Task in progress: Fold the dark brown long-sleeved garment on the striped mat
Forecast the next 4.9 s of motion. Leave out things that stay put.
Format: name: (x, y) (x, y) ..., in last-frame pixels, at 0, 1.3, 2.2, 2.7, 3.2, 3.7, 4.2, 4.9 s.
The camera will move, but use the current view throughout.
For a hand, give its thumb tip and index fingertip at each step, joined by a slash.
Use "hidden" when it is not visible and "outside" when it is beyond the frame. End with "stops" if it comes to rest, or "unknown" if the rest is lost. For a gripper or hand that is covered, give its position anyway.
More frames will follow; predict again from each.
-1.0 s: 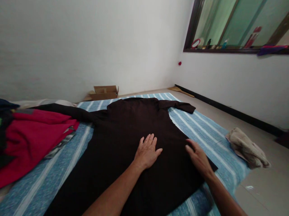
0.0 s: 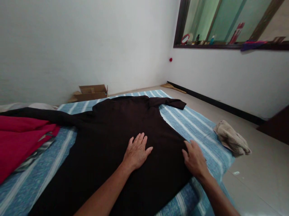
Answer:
left hand: (151, 148)/(147, 138) (153, 150)/(151, 140) (158, 172)/(153, 144) (158, 171)/(154, 145) (148, 146)/(141, 135) (115, 135)/(104, 133) (115, 134)/(105, 133) (151, 120)/(145, 116)
right hand: (184, 149)/(182, 143) (160, 140)/(163, 132) (161, 138)/(162, 133) (161, 140)/(162, 134) (162, 142)/(162, 136) (159, 141)/(161, 135) stops

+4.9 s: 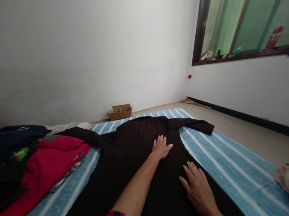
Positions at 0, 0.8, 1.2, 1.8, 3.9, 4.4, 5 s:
dark brown long-sleeved garment: (143, 167) (143, 167) (143, 167) (143, 167) (145, 157) (141, 160) (138, 166)
left hand: (172, 144)/(165, 138) (180, 144)/(173, 137) (182, 144)/(175, 137) (181, 144)/(174, 137) (180, 122)/(180, 121) (162, 119)/(163, 116) (142, 131)/(143, 128)

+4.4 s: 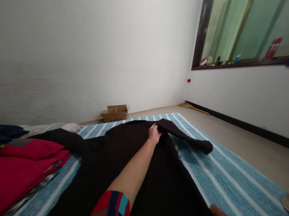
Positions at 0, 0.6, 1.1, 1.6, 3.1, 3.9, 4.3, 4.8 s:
dark brown long-sleeved garment: (129, 175) (125, 181) (119, 206) outside outside stops
left hand: (158, 125)/(159, 122) (134, 138)/(135, 134) (133, 140)/(134, 137) (129, 137)/(132, 133) outside/(158, 215) outside outside outside

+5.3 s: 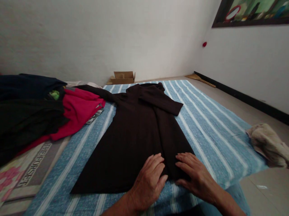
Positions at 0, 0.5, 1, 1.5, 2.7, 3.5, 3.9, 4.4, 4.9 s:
left hand: (164, 176)/(168, 169) (165, 178)/(170, 177) (166, 180)/(170, 183) (172, 177)/(177, 174) (160, 172)/(166, 173) (163, 176)/(164, 183) (162, 175)/(165, 180) (140, 187)/(143, 171) (142, 195)/(145, 177)
right hand: (177, 182)/(176, 167) (169, 139)/(160, 137) (165, 136)/(161, 138) (164, 136)/(159, 136) (184, 175)/(177, 169) (191, 169)/(181, 166) (197, 169)/(190, 162) (199, 171)/(191, 165) (200, 172)/(192, 165)

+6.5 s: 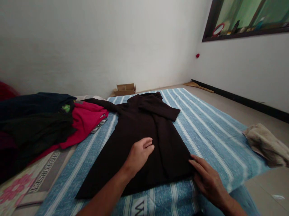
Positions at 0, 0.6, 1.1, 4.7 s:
dark brown long-sleeved garment: (142, 137) (142, 137) hidden (141, 121)
left hand: (153, 146)/(153, 140) (161, 115)/(157, 115) unknown
right hand: (197, 172)/(189, 161) (198, 169)/(190, 162) (198, 171)/(189, 165) (150, 112)/(151, 112)

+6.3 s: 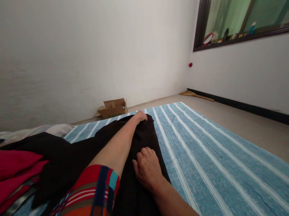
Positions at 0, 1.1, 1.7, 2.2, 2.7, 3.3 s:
right hand: (135, 161)/(138, 161) (139, 157)/(141, 159) (158, 162)/(158, 164) (159, 164)/(161, 166) stops

